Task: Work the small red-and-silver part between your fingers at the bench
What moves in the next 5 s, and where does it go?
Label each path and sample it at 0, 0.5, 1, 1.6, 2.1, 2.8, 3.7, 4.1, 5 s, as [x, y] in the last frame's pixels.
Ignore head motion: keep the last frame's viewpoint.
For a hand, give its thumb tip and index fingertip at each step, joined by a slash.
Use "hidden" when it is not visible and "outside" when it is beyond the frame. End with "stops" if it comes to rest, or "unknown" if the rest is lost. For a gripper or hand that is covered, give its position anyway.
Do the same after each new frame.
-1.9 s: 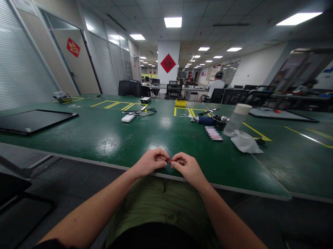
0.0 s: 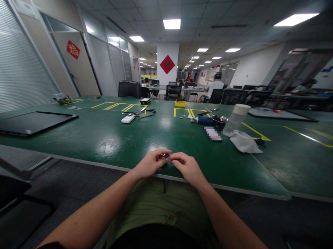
small red-and-silver part: [165, 156] [169, 161] [170, 160] [171, 161] [170, 162] hidden [91, 143] [109, 143] [176, 158]
tiny orange-red plastic piece: [171, 160] [172, 206] [164, 188] hidden hidden hidden [96, 140] [115, 143] [171, 154]
left hand: [166, 162]/[172, 153] [167, 165]/[175, 154] [167, 158]/[171, 155] [164, 190]/[167, 192] [177, 209]/[182, 207] [173, 159]/[171, 159] [89, 134]/[89, 139] [115, 136]/[113, 141] [169, 155]/[174, 153]
right hand: [174, 161]/[170, 159] [176, 160]/[171, 159] [176, 158]/[173, 155] [176, 158]/[173, 157] [180, 157]/[177, 157] [179, 157]/[176, 159] [176, 161]/[173, 162] [177, 160]/[173, 161] [178, 160]/[175, 151]

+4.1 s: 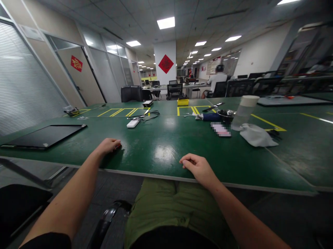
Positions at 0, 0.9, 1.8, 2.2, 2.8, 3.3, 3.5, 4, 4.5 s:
small red-and-silver part: [118, 149] [184, 159] [184, 158] [183, 160] [181, 159] [181, 160] stops
tiny orange-red plastic piece: [122, 149] [178, 156] [176, 157] [177, 159] [178, 159] [178, 160] stops
left hand: [122, 142]/[121, 147] [176, 157]/[181, 154] [176, 160]/[179, 157] [177, 161]/[179, 158] [177, 161]/[180, 158] stops
right hand: [184, 162]/[181, 163] [186, 161]/[182, 152] [182, 161]/[181, 156] [184, 161]/[181, 155] [184, 160]/[179, 154] [183, 160]/[179, 155] [183, 160]/[179, 155] [183, 159]/[179, 156] [181, 163]/[178, 158]

